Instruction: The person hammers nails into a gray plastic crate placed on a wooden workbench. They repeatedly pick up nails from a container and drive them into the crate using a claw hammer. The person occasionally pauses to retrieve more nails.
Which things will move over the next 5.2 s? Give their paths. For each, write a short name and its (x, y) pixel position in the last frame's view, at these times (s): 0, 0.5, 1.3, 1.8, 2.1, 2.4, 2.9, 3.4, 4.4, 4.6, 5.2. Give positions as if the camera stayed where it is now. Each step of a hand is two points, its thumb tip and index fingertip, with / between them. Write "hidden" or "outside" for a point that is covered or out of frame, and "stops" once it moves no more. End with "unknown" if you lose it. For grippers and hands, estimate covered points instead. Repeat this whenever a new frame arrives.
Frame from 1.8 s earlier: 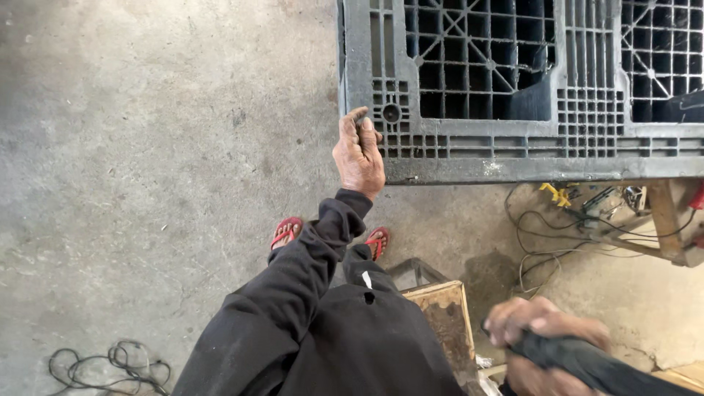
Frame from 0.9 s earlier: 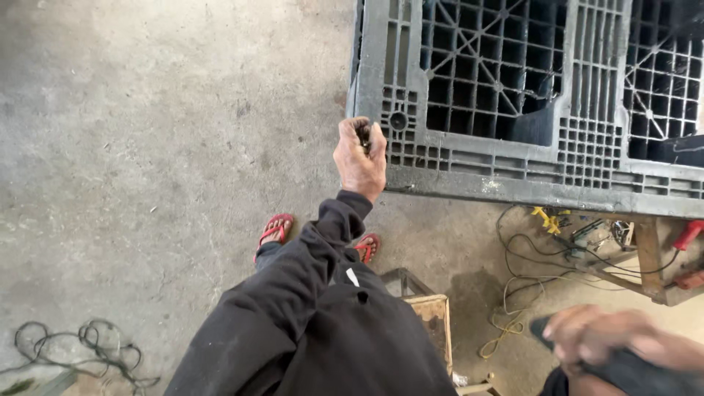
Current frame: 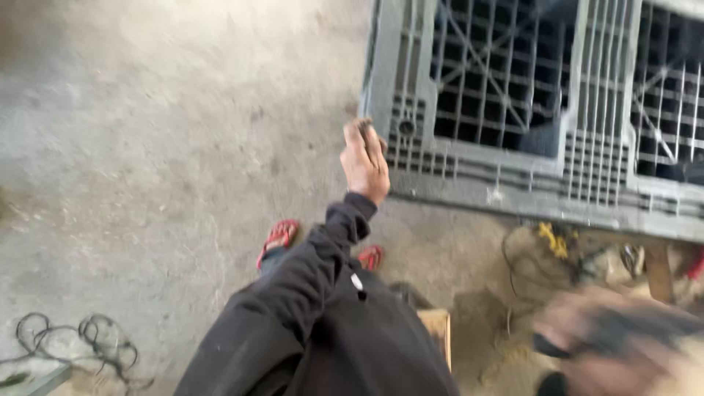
claw hammer with black grip: (644, 330) (481, 267) (389, 273) (365, 277) (329, 281) (305, 287) (303, 284) (301, 284) (302, 287) (297, 318) (312, 319)
small steel nail: hidden hidden (337, 181) (372, 196) (367, 198) (367, 209) (362, 212) (356, 216) (353, 218) (352, 224) (354, 218)
left hand: (372, 127)/(370, 118) (381, 119)/(385, 116) (329, 184)/(333, 195) (366, 202)/(369, 195) (360, 201)/(366, 196) (360, 211)/(367, 209) (355, 214)/(361, 212) (348, 217)/(358, 217) (345, 218)/(359, 223) (346, 218)/(357, 222) (356, 211)/(368, 218)
right hand: (593, 314)/(576, 304) (456, 306)/(448, 303) (373, 304)/(363, 311) (345, 307)/(340, 311) (299, 300)/(293, 307) (263, 288)/(257, 290) (268, 290)/(259, 292) (263, 290)/(252, 292) (257, 305)/(245, 316) (256, 310)/(253, 315) (259, 327)/(251, 325)

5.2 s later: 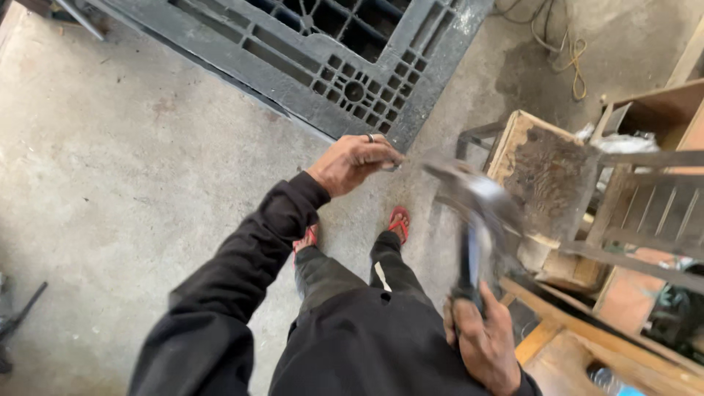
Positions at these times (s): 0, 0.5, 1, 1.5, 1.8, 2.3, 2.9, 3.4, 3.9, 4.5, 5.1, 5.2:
claw hammer with black grip: (473, 247) (614, 326) (594, 298) (650, 307) (483, 220) (459, 232) (490, 189) (467, 171) (440, 184) (448, 183) (477, 202) (485, 200)
small steel nail: hidden hidden hidden hidden hidden hidden (355, 81) (409, 124) (408, 129) stops
left hand: (388, 160)/(401, 151) (346, 30)/(345, 28) (325, 30)/(327, 27) (328, 32)/(319, 29) (319, 36)/(318, 29) (335, 23)/(339, 23) (352, 78)/(357, 81) (399, 131)/(396, 122) (401, 138)/(400, 128) (402, 138)/(404, 128) stops
right hand: (461, 298)/(451, 300) (536, 333)/(507, 304) (672, 320)/(616, 291) (700, 318)/(644, 297) (491, 263)/(479, 265) (451, 272)/(444, 277) (463, 237)/(456, 234) (464, 211)/(461, 216) (448, 223)/(446, 229) (454, 224)/(448, 230) (487, 251)/(482, 254) (487, 246)/(481, 249)

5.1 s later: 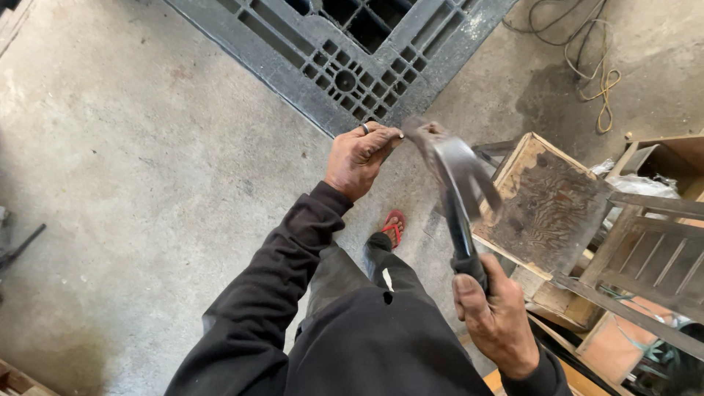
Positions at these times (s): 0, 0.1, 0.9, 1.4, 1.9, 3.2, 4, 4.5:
claw hammer with black grip: (459, 220) (467, 218) (522, 202) (695, 281) outside (464, 194) (382, 204) (350, 211)
small steel nail: hidden hidden hidden hidden hidden hidden (274, 121) (257, 156)
left hand: (395, 144)/(401, 133) (398, 144)/(402, 132) (360, 70)/(345, 43) (333, 51)/(318, 38) (330, 52)/(317, 44) (301, 49)/(317, 59) (265, 120)/(285, 121) (254, 154)/(260, 165)
right hand: (458, 273)/(455, 274) (458, 267)/(455, 270) (490, 259)/(482, 258) (573, 258)/(532, 241) (598, 249)/(559, 237) (455, 226)/(448, 234) (365, 240)/(347, 247) (323, 246)/(315, 250)

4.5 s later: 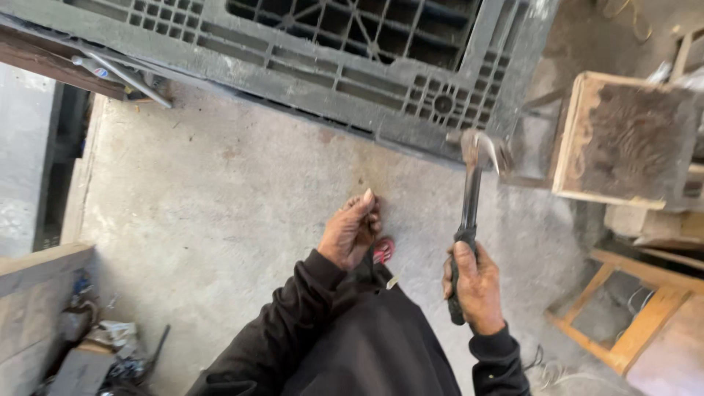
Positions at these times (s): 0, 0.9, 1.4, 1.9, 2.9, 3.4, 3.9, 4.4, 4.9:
claw hammer with black grip: (470, 209) (393, 225) (393, 225) (391, 225) (390, 244) (398, 257) (413, 249) (424, 251) (442, 235)
small steel nail: (370, 194) (386, 162) (396, 143) (396, 146) (396, 156) (397, 156) hidden hidden hidden
left hand: (367, 193)/(373, 200) (379, 137)/(385, 119) (390, 150)/(395, 143) (390, 151)/(397, 143) (387, 159)/(397, 151) (382, 156)/(399, 152) (372, 89)/(377, 81) (365, 79)/(369, 70) (363, 79)/(369, 65)
right hand: (461, 250)/(449, 256) (364, 247)/(358, 251) (365, 251)/(361, 257) (363, 252)/(360, 259) (357, 283)/(352, 287) (361, 280)/(360, 284) (374, 285)/(370, 286) (399, 293)/(392, 284) (419, 278)/(420, 272)

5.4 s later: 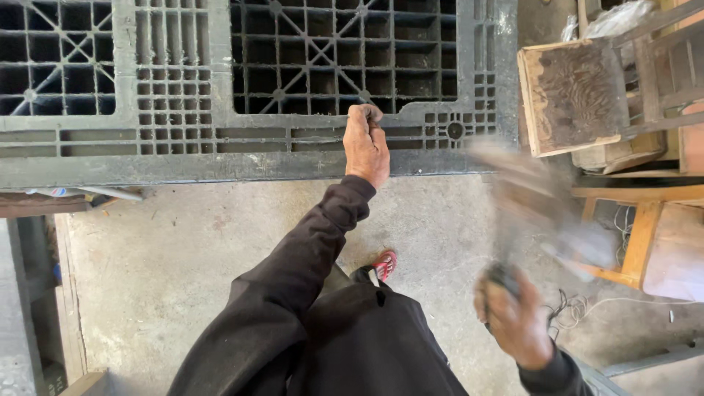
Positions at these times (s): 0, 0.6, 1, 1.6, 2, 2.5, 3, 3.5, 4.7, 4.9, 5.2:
claw hammer with black grip: (506, 242) (508, 240) (493, 249) (492, 241) (471, 241) (531, 252) (434, 133) (401, 144) (527, 118) (536, 121) (556, 117)
small steel nail: hidden hidden hidden hidden hidden hidden hidden hidden (437, 137) (442, 130) (439, 121)
left hand: (370, 124)/(375, 113) (376, 127)/(379, 119) (387, 130)/(388, 122) (386, 133)/(388, 117) (384, 133)/(387, 119) (371, 120)/(379, 107) (362, 118)/(359, 90) (375, 117)/(363, 94) (315, 91)/(303, 75) (348, 102)/(349, 86) (433, 129)/(441, 104)
right hand: (496, 277)/(482, 280) (495, 295)/(480, 283) (480, 302)/(465, 290) (492, 275)/(477, 281) (468, 297)/(471, 269) (531, 281)/(520, 234) (412, 128)/(419, 128) (402, 180)/(402, 164) (617, 100)/(607, 101) (662, 97)/(656, 102) (703, 93)/(690, 103)

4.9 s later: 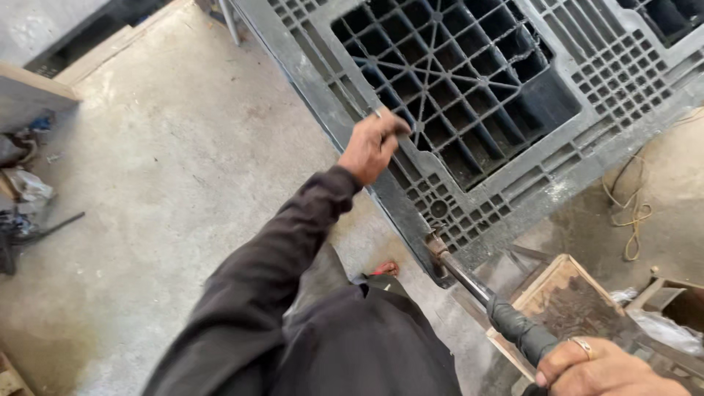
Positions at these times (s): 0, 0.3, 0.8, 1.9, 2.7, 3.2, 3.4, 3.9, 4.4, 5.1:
claw hammer with black grip: (495, 308) (505, 316) (496, 324) (491, 366) (367, 290) (335, 298) (338, 301) (328, 314) (332, 327) (332, 340)
small steel nail: (430, 233) (434, 223) (433, 237) (412, 222) (386, 234) (379, 232) (380, 234) (378, 238) stops
left hand: (398, 142)/(411, 133) (425, 224)/(448, 214) (414, 238)/(432, 234) (411, 219)/(421, 219) (380, 231)/(386, 229) (373, 229)/(381, 231) (373, 232)/(381, 231) (372, 235)/(382, 235) stops
right hand: outside outside outside outside (320, 296)/(328, 286) (291, 298)/(294, 309) (288, 303)/(290, 313) (281, 320)/(284, 322) (287, 329)/(287, 326) (285, 337)/(287, 335)

